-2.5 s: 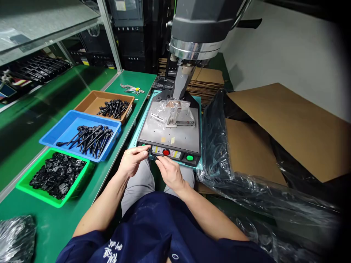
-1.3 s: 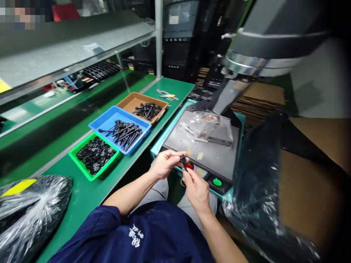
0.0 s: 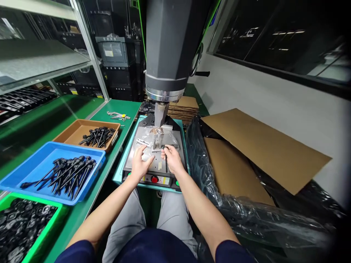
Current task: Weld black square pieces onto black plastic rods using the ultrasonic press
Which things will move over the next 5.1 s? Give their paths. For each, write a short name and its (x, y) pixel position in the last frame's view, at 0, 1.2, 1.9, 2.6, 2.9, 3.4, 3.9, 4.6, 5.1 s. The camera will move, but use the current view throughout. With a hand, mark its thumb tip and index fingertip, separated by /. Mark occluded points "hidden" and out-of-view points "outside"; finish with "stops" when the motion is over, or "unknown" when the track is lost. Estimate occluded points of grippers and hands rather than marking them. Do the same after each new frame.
clear plastic film: (159, 137) (158, 130) (160, 134) stops
black plastic rod: (166, 161) (156, 137) stops
black square piece: (163, 147) (158, 130) (159, 130) (159, 130) (159, 130) (159, 130) hidden hidden hidden
left hand: (153, 156)/(149, 145) (152, 129)/(154, 128) (156, 140)/(160, 136) (156, 145)/(159, 139) (156, 148)/(157, 141) (131, 175)/(124, 169) (131, 173)/(126, 168) (132, 167)/(129, 163) (156, 146)/(152, 139)
right hand: (163, 148)/(164, 147) (158, 129)/(158, 129) (170, 129)/(173, 130) (173, 134)/(172, 138) (176, 141)/(175, 145) (178, 181)/(188, 171) (180, 182)/(188, 171) (181, 179)/(186, 171) (165, 151)/(163, 146)

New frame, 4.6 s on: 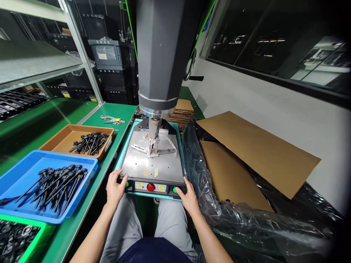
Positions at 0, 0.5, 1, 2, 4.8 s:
black plastic rod: (151, 147) (151, 147) (153, 144) (152, 168) hidden
black square piece: hidden hidden (154, 137) (150, 164) hidden
left hand: (126, 175)/(123, 171) (151, 152)/(147, 146) (148, 143)/(148, 143) (149, 172)/(150, 163) outside
right hand: (178, 187)/(183, 177) (161, 157)/(159, 152) (155, 139)/(154, 134) (148, 166)/(152, 160) unknown

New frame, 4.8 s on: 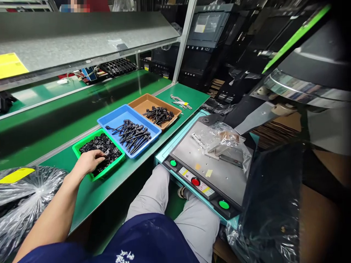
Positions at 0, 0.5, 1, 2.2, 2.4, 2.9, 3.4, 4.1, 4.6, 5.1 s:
clear plastic film: (220, 141) (220, 141) (220, 141) (220, 141) (220, 141) (220, 141) (220, 141) (225, 137) (231, 133) (229, 133)
black plastic rod: hidden hidden hidden (188, 188) (190, 190) (198, 187) (222, 186) (232, 147) (224, 146) (222, 141)
black square piece: hidden (159, 162) (174, 162) (184, 170) (185, 173) (202, 172) (228, 171) (235, 141) (234, 136) (232, 135)
left hand: (106, 158)/(105, 158) (161, 165)/(157, 160) (174, 159)/(173, 159) (184, 170)/(184, 166) (185, 172)/(184, 169) (202, 178)/(202, 168) (234, 175)/(230, 171) (224, 135)/(229, 134) (225, 131)/(228, 130) (224, 131)/(228, 131)

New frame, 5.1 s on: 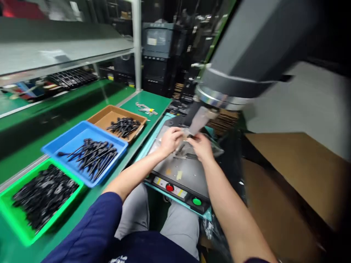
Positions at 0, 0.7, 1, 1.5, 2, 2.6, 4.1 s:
clear plastic film: (189, 134) (191, 139) (190, 140) (193, 142) (193, 142) (193, 142) (188, 135)
left hand: (182, 136)/(186, 135) (175, 142)/(179, 139) (176, 143)/(179, 140) (166, 158)/(164, 145) (148, 171)/(144, 163) (149, 173)/(144, 162) (187, 142)/(181, 127)
right hand: (189, 139)/(191, 136) (203, 137)/(206, 140) (202, 140)/(204, 143) (209, 163)/(207, 164) (201, 202)/(214, 195) (200, 202)/(214, 195) (191, 137)/(190, 134)

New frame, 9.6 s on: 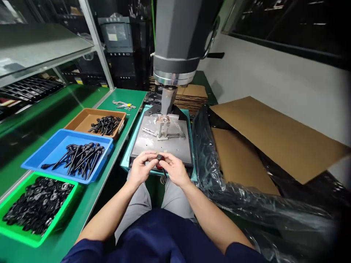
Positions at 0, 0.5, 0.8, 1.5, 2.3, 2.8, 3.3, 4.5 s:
clear plastic film: (166, 124) (166, 124) (163, 124) (161, 118) (166, 120) stops
black plastic rod: (161, 162) (168, 145) (165, 133) (162, 126) stops
black square piece: (160, 157) (168, 137) (166, 127) (164, 118) (165, 118) (165, 118) (165, 118) hidden
left hand: (156, 160)/(157, 157) (158, 136)/(153, 126) (158, 126)/(158, 120) (158, 115)/(160, 115) (156, 124)/(159, 122) (152, 126)/(154, 123) (152, 130)/(151, 123) (137, 160)/(132, 151)
right hand: (160, 161)/(158, 154) (166, 140)/(166, 134) (164, 130)/(165, 125) (163, 119)/(164, 116) (176, 117)/(178, 118) (170, 118)/(173, 122) unknown

